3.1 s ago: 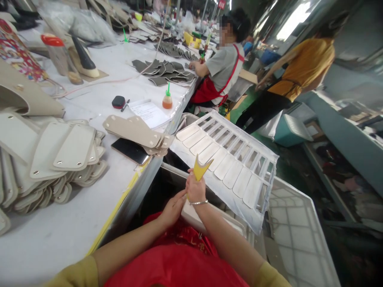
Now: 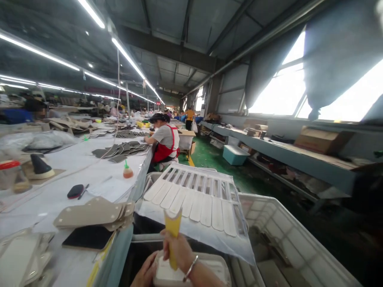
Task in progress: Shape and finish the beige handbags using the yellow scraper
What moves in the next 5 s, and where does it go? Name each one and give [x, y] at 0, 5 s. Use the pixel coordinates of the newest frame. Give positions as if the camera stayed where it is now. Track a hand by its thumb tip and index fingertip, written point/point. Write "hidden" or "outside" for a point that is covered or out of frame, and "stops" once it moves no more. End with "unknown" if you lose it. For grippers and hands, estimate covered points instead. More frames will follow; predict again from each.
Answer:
yellow scraper: [173, 231] [85, 285]
right hand: [166, 229]/[162, 238] [226, 267]/[231, 280]

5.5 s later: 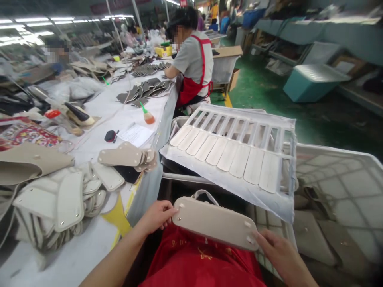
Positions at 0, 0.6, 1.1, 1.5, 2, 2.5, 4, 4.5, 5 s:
left hand: [179, 209]/[173, 216] [175, 205]/[171, 213] [174, 205]/[171, 211] [175, 206]/[172, 211] [211, 241]/[218, 208] [244, 250]/[250, 224] [253, 247]/[255, 231] [254, 251]/[253, 230] [172, 207]/[168, 210]
right hand: [253, 231]/[259, 248] [247, 230]/[253, 245] [245, 230]/[251, 244] [246, 230]/[251, 242] [252, 233]/[259, 247] [256, 235]/[261, 248] [260, 238]/[267, 250] [258, 237]/[266, 248] [198, 238]/[203, 200]

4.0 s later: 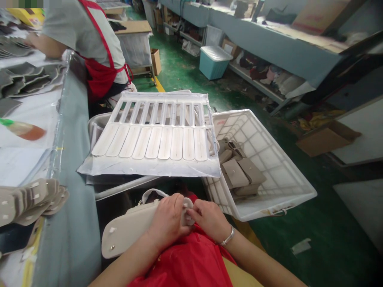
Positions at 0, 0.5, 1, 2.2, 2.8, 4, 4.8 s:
beige handbag: [147, 214] [144, 214] [134, 219] [126, 226] [128, 220] [128, 221] [117, 228]
beige studded base panel: [147, 226] [145, 226] [137, 230] [128, 234] [129, 228] [129, 231] [118, 237]
left hand: [186, 221]/[185, 206] [188, 224]/[185, 205] [84, 245]/[85, 250] [90, 246]/[87, 254] [92, 239]/[86, 246] [88, 245]/[86, 244] [81, 246]/[88, 250]
right hand: [190, 210]/[196, 216] [189, 210]/[195, 214] [127, 258]/[124, 212] [99, 259]/[97, 226] [97, 258]/[97, 225] [105, 259]/[100, 223] [94, 264]/[95, 225]

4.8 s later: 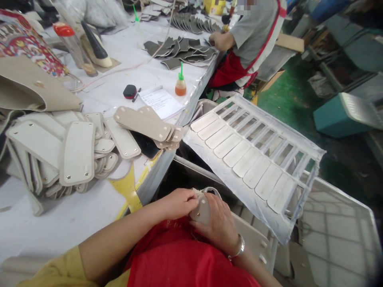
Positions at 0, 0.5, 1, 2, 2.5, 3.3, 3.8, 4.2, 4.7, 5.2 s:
beige handbag: [230, 219] [235, 219] [236, 219] [234, 221] [234, 218] [229, 211] [233, 212] [238, 220] [245, 224] [249, 220]
beige studded base panel: [229, 228] [233, 226] [234, 228] [233, 230] [232, 227] [229, 224] [234, 224] [239, 231] [248, 236] [248, 233]
left hand: [198, 204]/[197, 209] [202, 201]/[193, 207] [201, 202]/[193, 207] [204, 201]/[195, 199] [202, 201]/[202, 193] [205, 201]/[207, 196] [203, 209]/[195, 208] [219, 217]/[205, 223] [233, 224]/[221, 233] [235, 218]/[222, 229]
right hand: [192, 221]/[202, 194] [194, 220]/[205, 194] [195, 221]/[205, 195] [197, 220]/[203, 195] [199, 225]/[207, 196] [218, 241]/[225, 205] [209, 227]/[215, 201] [209, 231]/[218, 200] [229, 241]/[241, 209] [232, 249]/[254, 217]

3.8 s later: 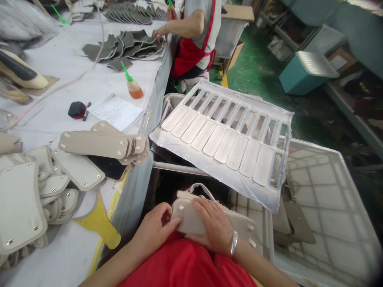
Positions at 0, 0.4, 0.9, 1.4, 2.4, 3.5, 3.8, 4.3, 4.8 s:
beige handbag: [211, 211] [216, 218] [221, 222] [223, 217] [213, 218] stops
beige studded base panel: [212, 224] [219, 230] [225, 234] [224, 233] [213, 227] [215, 227] [213, 226] stops
left hand: [179, 219]/[172, 220] [193, 224]/[181, 235] [205, 231]/[194, 245] [204, 225]/[193, 241] [181, 217]/[171, 228] [179, 213]/[169, 224] [177, 212]/[169, 223] [175, 213]/[167, 223] [174, 215]/[166, 217]
right hand: [188, 236]/[192, 204] [190, 240]/[194, 203] [212, 243]/[216, 205] [215, 251]/[229, 211] [212, 244]/[213, 212] [190, 235]/[192, 205] [183, 232]/[185, 200] [183, 230]/[185, 200] [174, 234]/[179, 197]

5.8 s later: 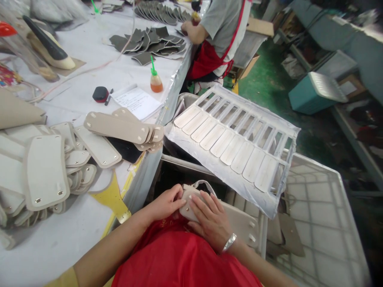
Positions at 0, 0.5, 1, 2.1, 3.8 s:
beige handbag: [218, 209] [219, 213] [219, 216] [228, 227] [219, 226]
beige studded base panel: [218, 218] [217, 220] [218, 222] [227, 231] [217, 239]
left hand: [186, 201]/[181, 200] [189, 195]/[182, 200] [190, 200]/[189, 194] unknown
right hand: [191, 222]/[188, 202] [187, 227]/[187, 202] [260, 234]/[256, 219] [272, 250]/[262, 232] [217, 235]/[217, 211]

